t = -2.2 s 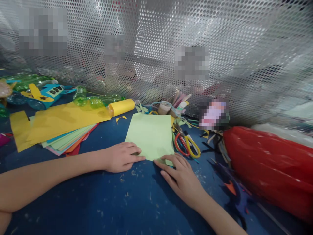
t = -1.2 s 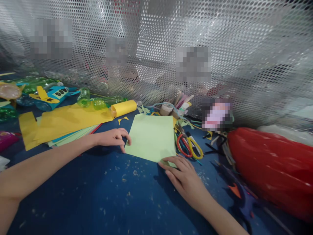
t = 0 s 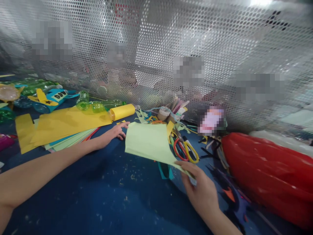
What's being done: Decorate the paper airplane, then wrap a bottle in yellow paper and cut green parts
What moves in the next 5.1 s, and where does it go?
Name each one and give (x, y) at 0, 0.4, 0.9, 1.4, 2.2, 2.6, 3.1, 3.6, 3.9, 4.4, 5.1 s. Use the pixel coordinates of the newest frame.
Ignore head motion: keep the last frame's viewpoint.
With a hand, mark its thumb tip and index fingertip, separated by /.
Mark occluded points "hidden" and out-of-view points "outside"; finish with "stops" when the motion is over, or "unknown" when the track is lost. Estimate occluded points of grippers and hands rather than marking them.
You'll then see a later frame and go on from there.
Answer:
light green paper sheet: (151, 142) (173, 135) (157, 146) (138, 141) (158, 144) (150, 128) (153, 127) (166, 131) (162, 124) (142, 123) (138, 117)
red and yellow scissors: (184, 148) (184, 148) (184, 148) (184, 148) (184, 148) (184, 148) (184, 148) hidden hidden hidden (179, 144)
left hand: (123, 128)/(129, 124) (123, 128)/(121, 115) (126, 138)/(129, 122) (132, 148)/(139, 128) (140, 145)/(145, 142) (137, 134)/(134, 125) (137, 133)/(134, 123) (145, 141)/(158, 152) (148, 132)/(150, 126) (147, 141)/(148, 131) (140, 132)/(141, 129)
right hand: (182, 169)/(179, 167) (196, 156)/(196, 156) (173, 165)/(170, 163) (175, 183)/(170, 181) (169, 160)/(172, 148) (174, 139)/(171, 132) (172, 135)/(174, 129) (178, 132)/(180, 124) (177, 133)/(178, 125) (172, 136)/(173, 127) (182, 148)/(184, 147)

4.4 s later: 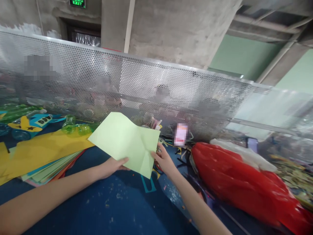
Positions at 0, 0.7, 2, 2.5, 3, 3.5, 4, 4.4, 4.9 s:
light green paper sheet: (126, 142) (122, 136) (110, 121) (112, 122) (112, 123) (112, 123) (113, 123) (113, 123) (116, 125)
red and yellow scissors: hidden (160, 158) hidden (143, 163) (143, 162) (144, 162) (144, 162) stops
left hand: (131, 157)/(131, 149) (124, 150)/(126, 147) (120, 132)/(122, 131) (123, 135)/(124, 134) (123, 136)/(125, 133) (124, 136)/(125, 134) (124, 136)/(126, 137) (124, 138)/(128, 141) (128, 140)/(132, 140)
right hand: (151, 150)/(152, 143) (162, 161)/(163, 160) unknown

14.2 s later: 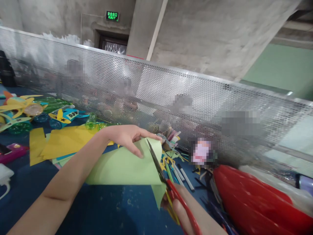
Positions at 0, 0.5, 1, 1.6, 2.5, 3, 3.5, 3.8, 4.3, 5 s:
light green paper sheet: (128, 166) (128, 169) (128, 169) (129, 168) (121, 164) (107, 194) (104, 191) (94, 169) (99, 165) (99, 165)
light green paper strip: hidden hidden hidden hidden (152, 155) (154, 180) (162, 193) (138, 209) (138, 213) (140, 211)
red and yellow scissors: (170, 187) (170, 188) (169, 186) (169, 186) (193, 178) (192, 180) stops
yellow paper strip: hidden hidden hidden hidden (163, 157) (163, 157) (163, 157) (163, 157) (161, 153) (176, 150)
left hand: (143, 158)/(163, 140) (145, 162)/(165, 143) (146, 163)/(163, 143) (144, 162)/(164, 141) (136, 147)/(153, 137) (135, 152)/(151, 144) (127, 153)/(141, 148) (108, 137)/(114, 136) (142, 181)/(142, 177) outside/(153, 215)
right hand: (161, 196)/(154, 190) (171, 197)/(161, 200) (171, 194)/(163, 201) (167, 192)/(162, 196) (189, 173)/(194, 179) (183, 169)/(182, 168) (153, 175)/(153, 169) (142, 195)/(136, 188) (158, 177)/(154, 169) (190, 157)/(188, 155)

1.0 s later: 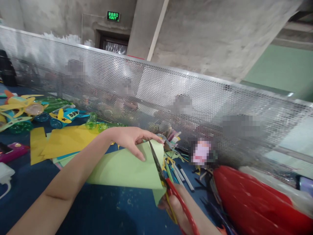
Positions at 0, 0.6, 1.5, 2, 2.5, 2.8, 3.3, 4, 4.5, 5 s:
light green paper sheet: (129, 168) (129, 168) (122, 163) (108, 193) (104, 191) (95, 168) (100, 164) stops
light green paper strip: hidden hidden (152, 155) (154, 179) (162, 193) (138, 208) (138, 213) (140, 211) (140, 210) (142, 215)
red and yellow scissors: (169, 186) (169, 186) (193, 178) (191, 180) stops
yellow paper strip: hidden hidden (164, 157) (164, 157) (164, 157) (164, 157) (161, 153) (176, 150) (169, 153) (171, 155)
left hand: (146, 163)/(164, 143) (145, 162)/(164, 142) (137, 147)/(153, 137) (135, 152)/(151, 144) (128, 153)/(141, 148) (109, 136)/(115, 136) (142, 181)/(142, 177) outside/(153, 215) outside/(147, 213) outside/(148, 222)
right hand: (171, 193)/(163, 201) (167, 192)/(162, 196) (189, 174)/(194, 179) (183, 170)/(182, 169) (153, 175)/(153, 169) (141, 195)/(136, 188) (158, 177)/(154, 170) (190, 158)/(188, 156) (180, 165)/(182, 165) (185, 171)/(184, 172)

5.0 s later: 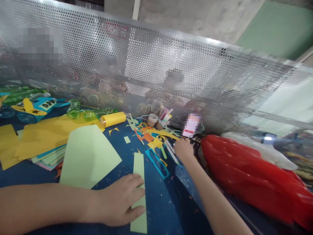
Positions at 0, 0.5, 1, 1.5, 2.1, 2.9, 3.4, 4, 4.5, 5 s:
light green paper strip: (139, 192) (142, 193) (144, 196) (144, 196) (144, 196) (144, 195) (144, 195) (144, 204) (145, 202) (146, 202)
white marker with black cap: (172, 148) (172, 147) (153, 166) (150, 171) (152, 170) (154, 163) (154, 163) (161, 160) (151, 162) (148, 165)
left hand: (143, 211)/(145, 196) (143, 215)/(146, 198) (138, 173)/(142, 158) (138, 170)/(138, 173) (140, 173)/(138, 175) (136, 184)/(142, 174) (137, 184)/(144, 174) (138, 195)/(144, 188) (137, 190)/(144, 183) (138, 190)/(142, 184)
right hand: (177, 145)/(176, 146) (171, 143)/(173, 143) (149, 156)/(147, 155) (143, 166)/(144, 169) (144, 164)/(149, 169) (148, 157)/(154, 164) (149, 158)/(155, 165) (157, 152)/(158, 156) (146, 161)/(143, 159) (144, 164)/(141, 165)

